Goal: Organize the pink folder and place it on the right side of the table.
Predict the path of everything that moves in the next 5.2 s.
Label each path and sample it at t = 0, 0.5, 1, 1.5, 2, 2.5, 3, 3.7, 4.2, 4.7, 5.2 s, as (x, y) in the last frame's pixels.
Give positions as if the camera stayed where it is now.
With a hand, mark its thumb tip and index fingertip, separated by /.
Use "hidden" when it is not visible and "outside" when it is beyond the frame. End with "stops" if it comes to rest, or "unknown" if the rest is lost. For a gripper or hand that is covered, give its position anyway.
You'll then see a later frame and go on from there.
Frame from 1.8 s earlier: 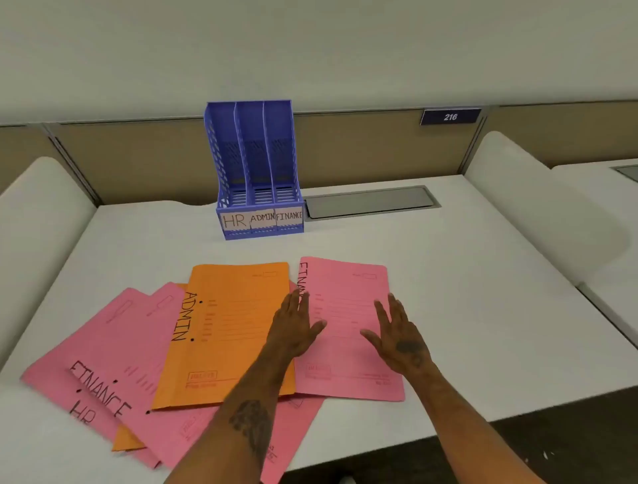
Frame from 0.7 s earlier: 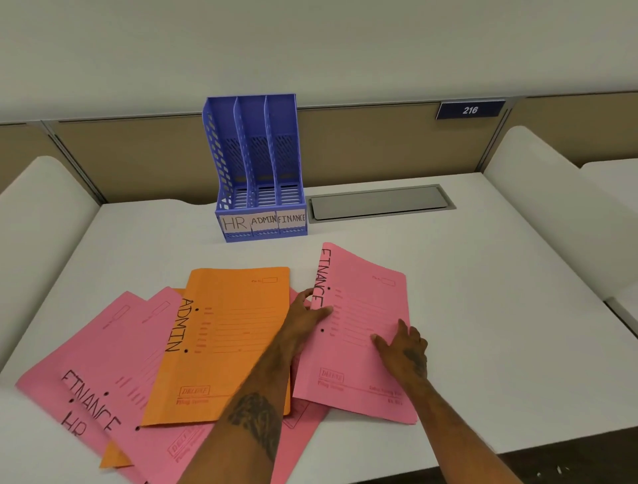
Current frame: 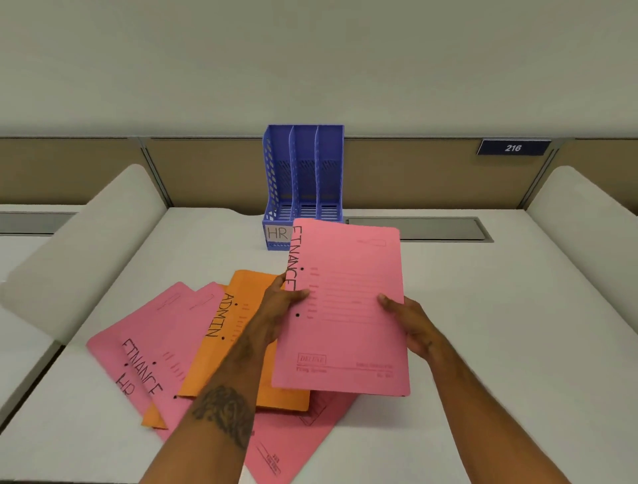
pink FINANCE folder: (344, 304) (298, 294) (271, 298) (268, 295) (282, 283) (285, 278) (309, 279) hidden hidden hidden hidden
pink FINANCE folder: (179, 354) (179, 354) (187, 368) (178, 341) (113, 252) (168, 243) (236, 275) (268, 285) (358, 293) (488, 321) (526, 346)
left hand: (311, 294)/(301, 276) (204, 289)/(211, 300) (165, 366)/(131, 379) (147, 324)/(130, 319) (60, 218)/(57, 210) (100, 194)/(112, 200) (167, 230)/(181, 232) (213, 246)/(230, 255) (313, 271)/(311, 258) (450, 300)/(436, 293) (495, 329)/(477, 322)
right hand: (376, 297)/(375, 297) (331, 283)/(333, 274) (304, 286)/(308, 277) (302, 285)/(307, 277) (321, 276)/(326, 266) (320, 268)/(326, 256) (309, 266)/(298, 260) (318, 272)/(317, 264) (411, 283)/(410, 278) (538, 304)/(534, 302) (569, 329)/(571, 332)

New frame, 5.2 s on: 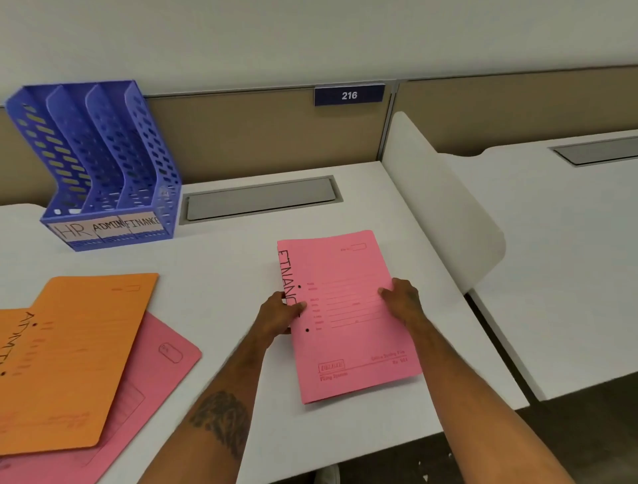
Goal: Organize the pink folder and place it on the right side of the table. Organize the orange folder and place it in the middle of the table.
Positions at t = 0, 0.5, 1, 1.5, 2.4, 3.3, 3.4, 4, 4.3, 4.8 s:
orange ADMIN folder: (72, 357) (72, 357) (72, 357) (72, 357) (75, 356) (48, 348) (48, 356) (79, 340) (73, 347) (41, 328)
orange ADMIN folder: (12, 324) (12, 324) (12, 324) (12, 324) (12, 324) (12, 324) (12, 324) (31, 390) (23, 388) outside
left hand: (305, 304)/(295, 298) (315, 303)/(308, 300) (248, 292)/(227, 265) (60, 338)/(28, 297) (22, 376)/outside outside outside outside outside outside
right hand: (381, 287)/(388, 287) (387, 291)/(397, 292) (315, 269)/(338, 251) (138, 312)/(178, 277) (61, 382)/(104, 342) (68, 329)/(133, 306) (49, 338)/(102, 324) (68, 334)/(103, 315) (55, 338)/(98, 319) (27, 320)/(61, 302)

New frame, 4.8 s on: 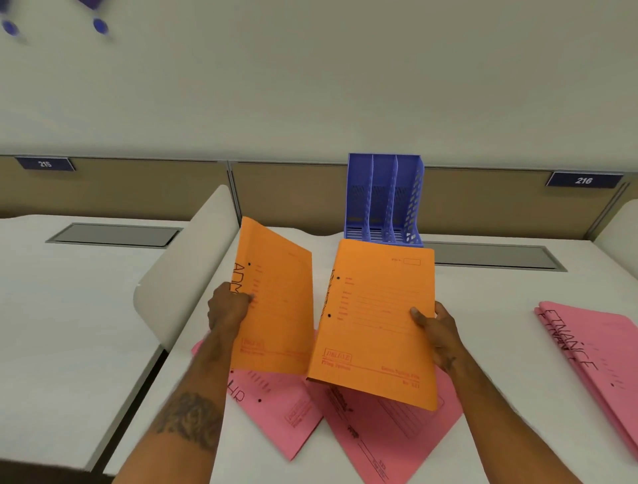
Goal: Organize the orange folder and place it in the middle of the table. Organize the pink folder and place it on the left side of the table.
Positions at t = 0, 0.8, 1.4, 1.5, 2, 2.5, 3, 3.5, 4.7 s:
orange ADMIN folder: (379, 319) (411, 300) hidden hidden hidden hidden hidden hidden hidden
orange ADMIN folder: (274, 301) (334, 284) (388, 309) (399, 313) (475, 346) (501, 365) (498, 367) (497, 358) (497, 358)
darker pink HR folder: (384, 414) (384, 414) (384, 414) (384, 414) (384, 414) (384, 414) (384, 414) (384, 414) (377, 376)
left hand: (251, 295)/(244, 292) (290, 266)/(294, 269) (331, 291)/(343, 281) (341, 295)/(355, 284) (430, 324)/(434, 317) (464, 350)/(457, 341) (466, 352)/(458, 349) (426, 338)/(404, 324) (369, 327)/(352, 320)
right hand: (410, 309)/(418, 302) (418, 279)/(419, 273) (459, 287)/(432, 301) (473, 291)/(442, 298) (526, 326)/(522, 326) (542, 345)/(542, 345) (536, 354)/(548, 353) (476, 358)/(485, 339) (467, 362)/(481, 344)

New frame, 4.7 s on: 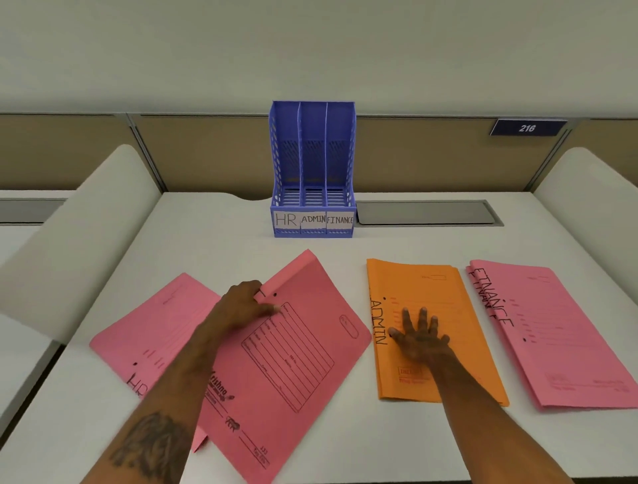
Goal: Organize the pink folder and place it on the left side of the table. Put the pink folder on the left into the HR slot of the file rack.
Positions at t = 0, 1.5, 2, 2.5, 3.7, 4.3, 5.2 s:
darker pink HR folder: (284, 359) (191, 352) (201, 347) (269, 322) (300, 326) (310, 292) (311, 168)
light pink HR folder: (159, 339) hidden (261, 408) (307, 403) (316, 309) stops
left hand: (281, 306)/(264, 299) (153, 365)/(116, 369) (155, 351)/(137, 342) (238, 309)/(225, 296) (271, 335)/(251, 320) (290, 301)/(276, 274) (305, 226)/(289, 179)
right hand: (390, 330)/(408, 310) (216, 317)/(220, 304) (233, 313)/(236, 305) (311, 308)/(316, 304) (340, 322)/(355, 316) (329, 264)/(348, 257) (293, 80)/(326, 50)

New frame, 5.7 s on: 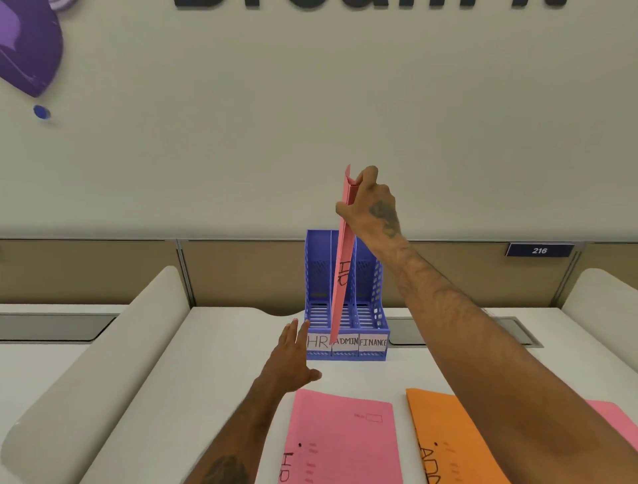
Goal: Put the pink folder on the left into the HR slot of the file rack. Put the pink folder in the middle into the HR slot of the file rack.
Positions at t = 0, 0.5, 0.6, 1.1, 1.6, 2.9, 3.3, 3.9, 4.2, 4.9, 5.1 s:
darker pink HR folder: (343, 259) (329, 247) (328, 247) (320, 235) (322, 231) (319, 254) (310, 270) (308, 276) stops
left hand: (324, 371)/(306, 319) (320, 359)/(310, 317) (320, 360)/(310, 319) (317, 363)/(310, 321) (317, 365)/(310, 322) (317, 366)/(308, 321) (315, 364)/(308, 321) (309, 373)/(303, 332) (311, 389)/(293, 350) outside/(291, 440) outside/(283, 452)
right hand: (341, 203)/(363, 181) (316, 210)/(336, 194) (314, 214)/(333, 198) (306, 190)/(326, 173) (307, 182)/(331, 163) (307, 220)/(326, 207) (301, 263)/(307, 261) (294, 264)/(310, 246) (305, 282)/(323, 259) (348, 456)/(367, 428) outside/(380, 469)

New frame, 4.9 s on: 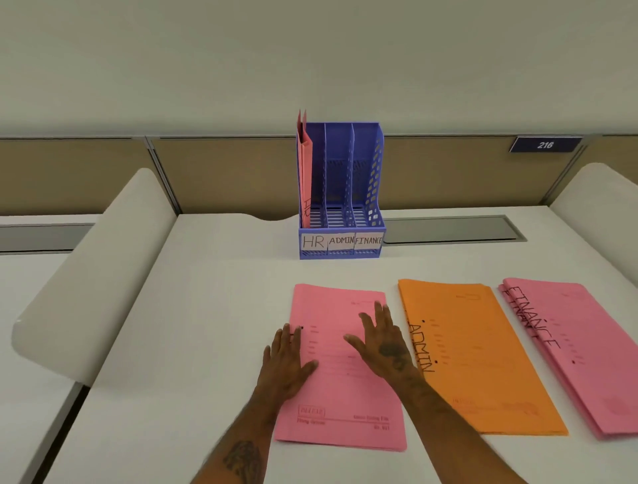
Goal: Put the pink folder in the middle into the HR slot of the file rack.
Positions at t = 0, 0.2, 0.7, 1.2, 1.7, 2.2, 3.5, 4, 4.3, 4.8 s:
light pink HR folder: (340, 361) (340, 361) (330, 357) (330, 352) (329, 266) (346, 202) (324, 160) (321, 169) (318, 167) (317, 189)
left hand: (316, 358)/(294, 325) (315, 364)/(287, 334) (318, 374)/(289, 356) (330, 365)/(318, 354) (359, 292)/(337, 280) (367, 255)/(349, 233) (318, 176)/(310, 136) (311, 177)/(300, 137) (306, 173)/(298, 137) (301, 168)/(295, 137)
right hand: (347, 334)/(364, 312) (357, 363)/(374, 342) (364, 354)/(382, 342) (378, 340)/(385, 340) (353, 234)/(370, 218) (372, 134)/(402, 117) (324, 77)/(335, 66) (313, 108)/(324, 92) (312, 108)/(321, 94) (308, 138)/(318, 128)

